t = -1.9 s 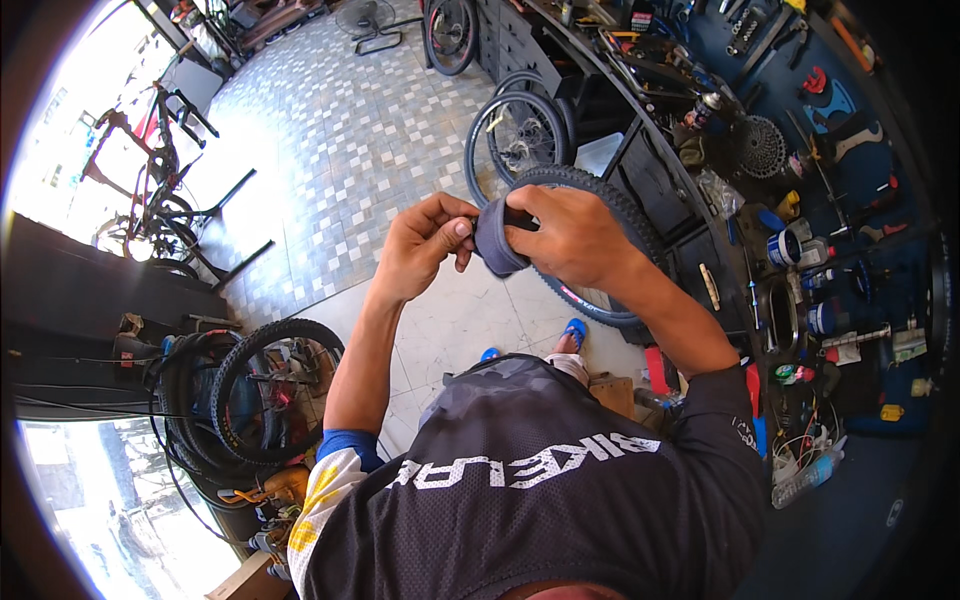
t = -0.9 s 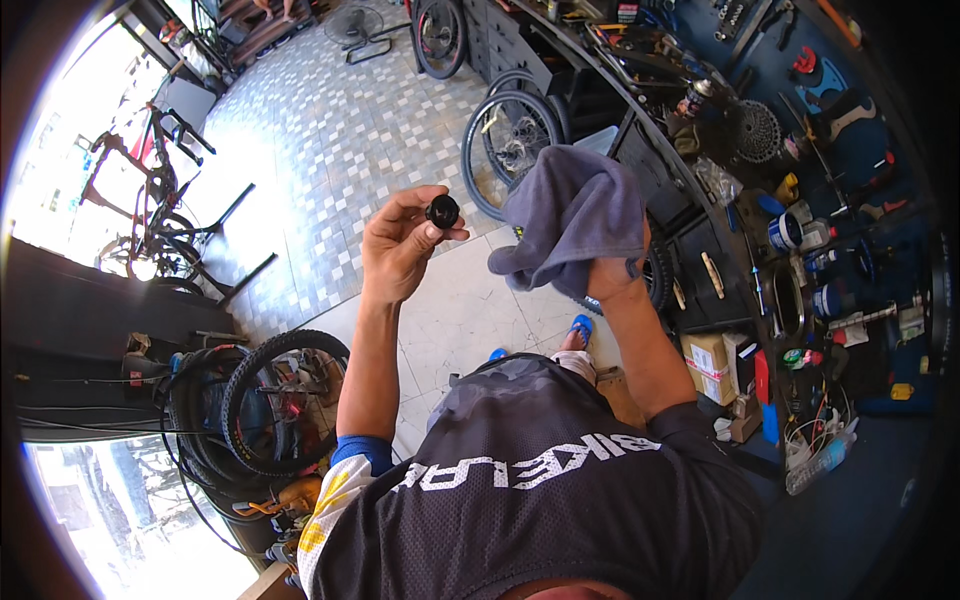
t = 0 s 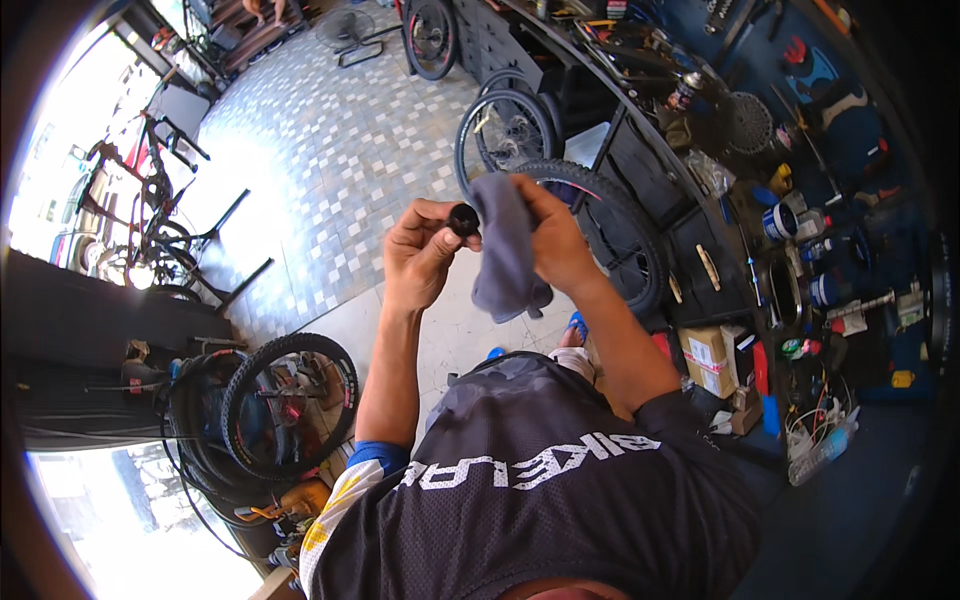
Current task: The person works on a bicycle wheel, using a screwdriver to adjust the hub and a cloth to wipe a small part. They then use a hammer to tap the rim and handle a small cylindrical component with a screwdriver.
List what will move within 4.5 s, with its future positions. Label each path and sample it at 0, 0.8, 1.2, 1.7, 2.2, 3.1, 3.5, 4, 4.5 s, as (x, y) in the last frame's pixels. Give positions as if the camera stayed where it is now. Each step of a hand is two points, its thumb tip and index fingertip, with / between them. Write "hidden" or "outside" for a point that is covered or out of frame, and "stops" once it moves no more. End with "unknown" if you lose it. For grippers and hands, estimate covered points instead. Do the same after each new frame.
grey-purple cloth: (506, 246) (515, 230) (549, 229) (700, 209) (751, 151) (696, 113) (696, 113) (696, 113) (677, 119)
small black hub end cap: (463, 220) (477, 228) (560, 197) (641, 172) (663, 194) (659, 155) (665, 185) (662, 176) hidden
left hand: (451, 232)/(451, 214) (454, 212)/(480, 237) (527, 205)/(545, 203) (626, 157)/(639, 176) (655, 187)/(660, 191) (650, 150)/(655, 148) (657, 177)/(661, 177) (653, 166)/(659, 168) (661, 133)/(658, 146)
right hand: (487, 225)/(485, 193) (511, 202)/(503, 180) (533, 206)/(542, 194) (719, 186)/(709, 177) (753, 146)/(751, 130) (745, 182)/(758, 173) (763, 229)/(784, 229) (769, 223)/(790, 217) (770, 226)/(802, 215)

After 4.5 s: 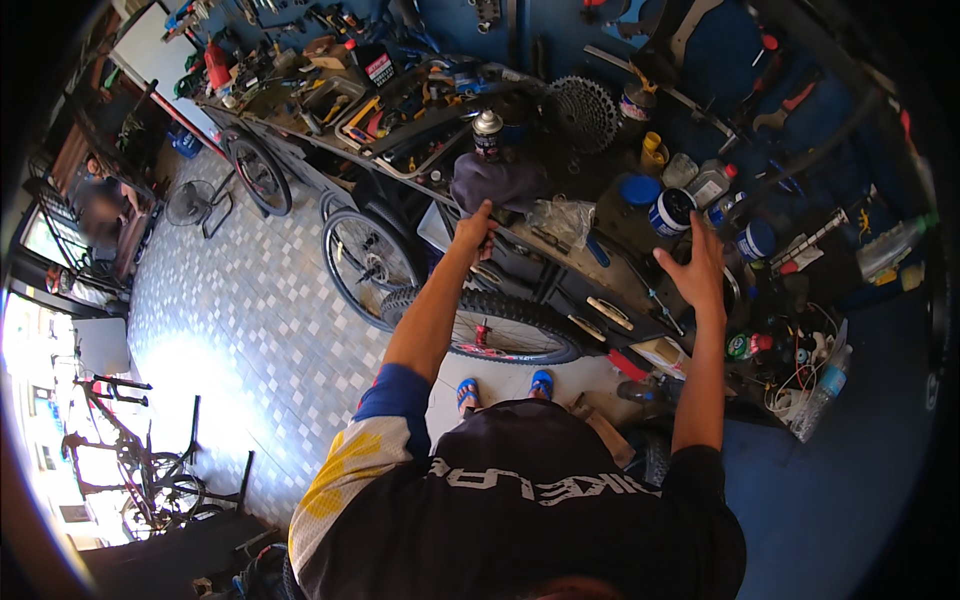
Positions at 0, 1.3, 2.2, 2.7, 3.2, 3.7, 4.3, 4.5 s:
grey-purple cloth: (495, 181) (404, 125) stops
left hand: (488, 206)/(492, 225) (476, 272)/(478, 230) (496, 276)/(495, 248) (481, 269)/(478, 238) (493, 280)/(498, 251) (489, 276)/(494, 249) (478, 231)/(491, 259) (487, 235)/(493, 265)
right hand: (659, 252)/(695, 210) (562, 310)/(547, 276) (563, 300)/(544, 269) (558, 314)/(528, 275) (556, 295)/(517, 274) (561, 294)/(512, 268) (573, 286)/(523, 270) (568, 282)/(512, 268)

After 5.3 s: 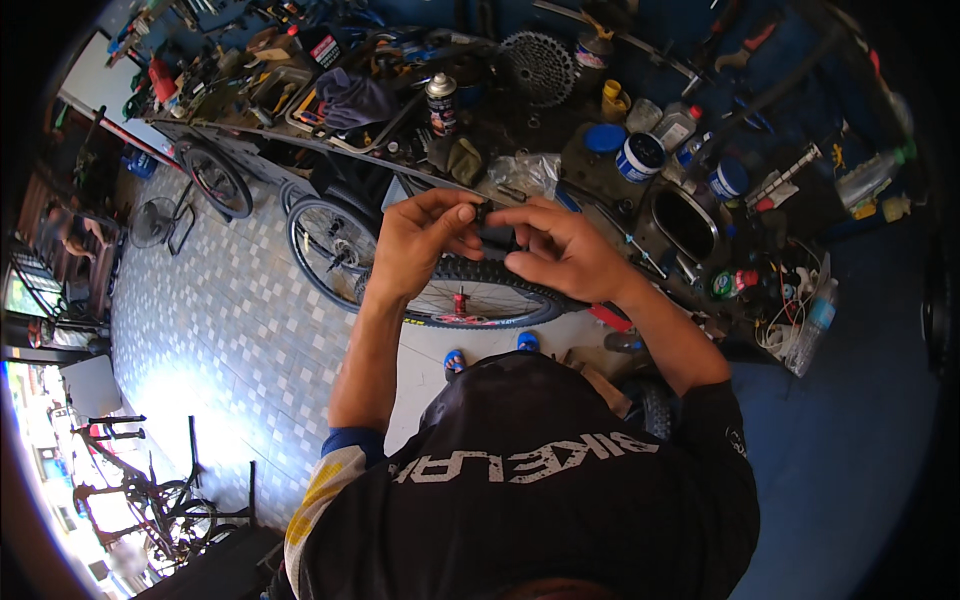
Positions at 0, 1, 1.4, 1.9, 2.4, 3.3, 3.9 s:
small black hub end cap: (482, 219) (446, 204) (485, 223) (578, 254) (609, 319) (583, 318) (440, 237)
knobby-tire bicycle wheel with red hub: (461, 295) (461, 295) (461, 295) (485, 280) (472, 323) (300, 347) (297, 370)
left hand: (466, 204)/(474, 201) (438, 209)/(452, 196) (480, 222)/(504, 215) (467, 278)/(461, 239) (444, 341)/(450, 313) (160, 525)/(120, 468) (156, 483)/(139, 433)
right hand: (522, 249)/(493, 222) (509, 280)/(494, 227) (505, 238)/(506, 201) (592, 252)/(583, 233) (613, 321)/(612, 308) (581, 339)/(586, 326) (433, 304)/(436, 277)

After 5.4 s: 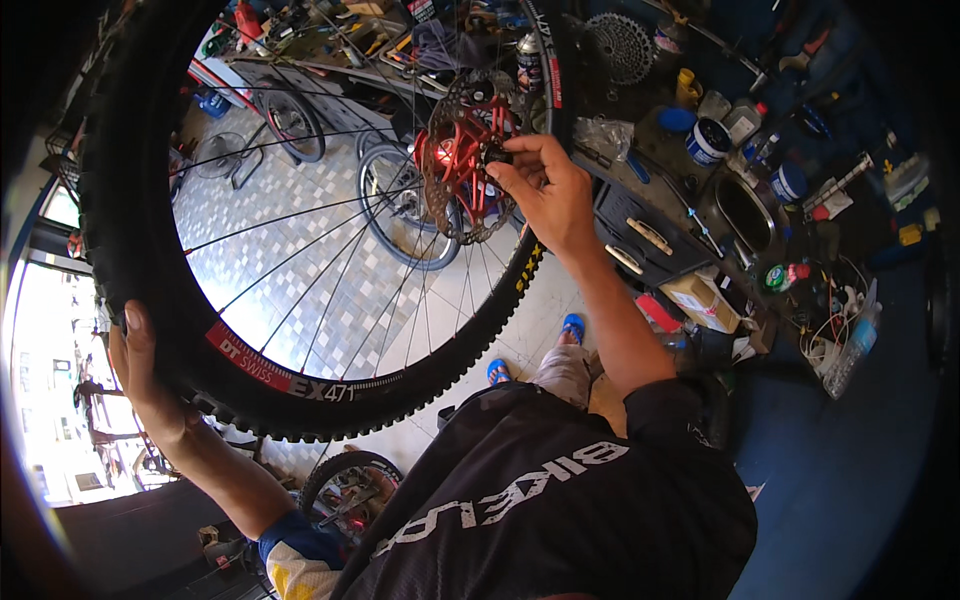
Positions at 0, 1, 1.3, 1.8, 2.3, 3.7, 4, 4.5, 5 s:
small black hub end cap: (494, 156) (463, 161) (295, 261) stops
knobby-tire bicycle wheel with red hub: (390, 180) (381, 193) (376, 195) (382, 227) (382, 272) (288, 234) (288, 248) (294, 275) (285, 310)
black-handled hammer: hidden hidden hidden hidden hidden outside outside (212, 198) (152, 239)
left hand: (124, 307)/(136, 281) (158, 323)/(177, 308) (175, 317)/(197, 311) (218, 326)/(237, 320) (269, 385)/(250, 390) (328, 250)/(323, 258) (331, 255)/(326, 259) (335, 283)/(327, 293) (334, 319)/(325, 331)
right hand: (487, 172)/(502, 153) (464, 176)/(482, 146) (523, 220)/(530, 201) (477, 254)/(475, 262) (441, 284)/(458, 282) outside outside (275, 201)/(276, 187) (230, 250)/(237, 226)

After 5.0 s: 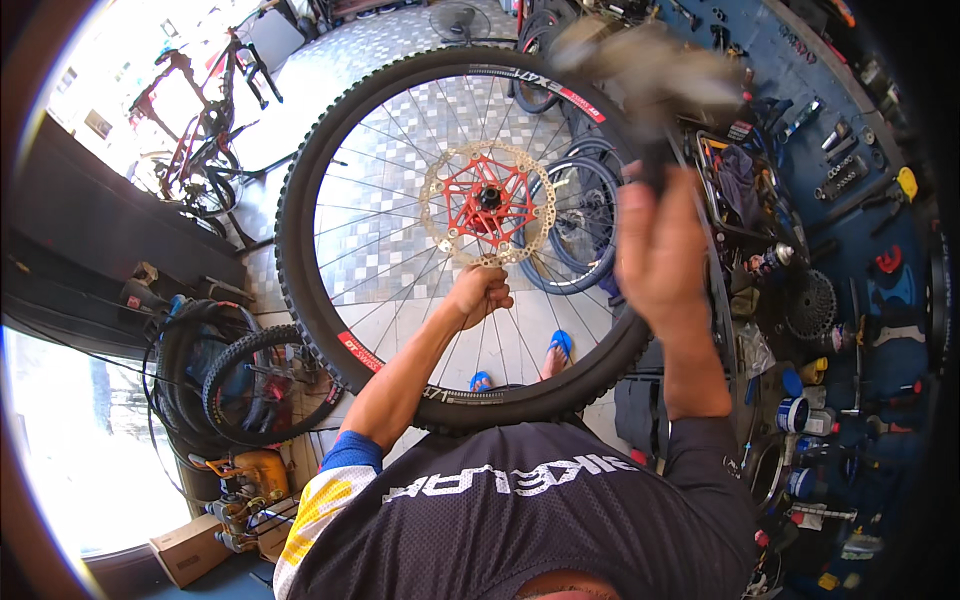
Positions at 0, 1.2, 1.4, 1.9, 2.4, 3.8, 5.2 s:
knobby-tire bicycle wheel with red hub: (480, 225) (485, 218) (508, 202) (519, 194) (500, 215) (786, 480) (755, 289)
black-handled hammer: (651, 120) (847, 120) (845, 107) (841, 96) (839, 115) hidden hidden
left hand: (506, 276)/(491, 275) (493, 262)/(487, 259) (519, 240)/(512, 235) (527, 229)/(521, 225) (497, 256)/(494, 253) (753, 397)/(745, 409) (776, 319)/(780, 317)
right hand: (617, 194)/(630, 181) (828, 134)/(813, 124) (840, 90)/(832, 101) (830, 82)/(824, 94) (791, 127)/(816, 139) outside/(851, 548) (807, 411)/(797, 409)

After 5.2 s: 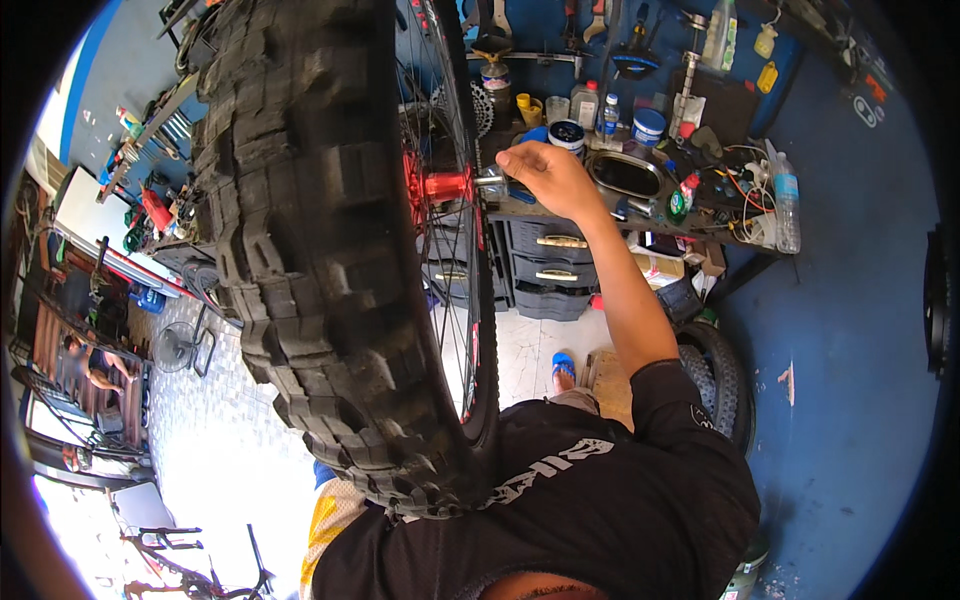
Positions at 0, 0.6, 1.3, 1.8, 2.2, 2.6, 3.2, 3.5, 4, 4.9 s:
knobby-tire bicycle wheel with red hub: (360, 225) (361, 228) (349, 235) (346, 228) (348, 236) (353, 237) (361, 224) (341, 234) (308, 303) (344, 496)
left hand: (399, 195)/(405, 186) (397, 206)/(391, 194) (397, 198)/(390, 194) (388, 190)/(398, 196) (390, 200)/(393, 192) (392, 198)/(398, 191) (395, 201)/(399, 198) (253, 187)/(262, 150) (163, 305)/(157, 301) (343, 504)/(305, 503)
right hand: (498, 160)/(508, 164) (481, 185)/(489, 178) (476, 183)/(488, 171) (472, 172)/(487, 189) (475, 183)/(488, 176) (477, 183)/(489, 180) (476, 185)/(487, 186) (503, 216)/(515, 170) (523, 327)/(541, 296) (524, 334)/(519, 334)

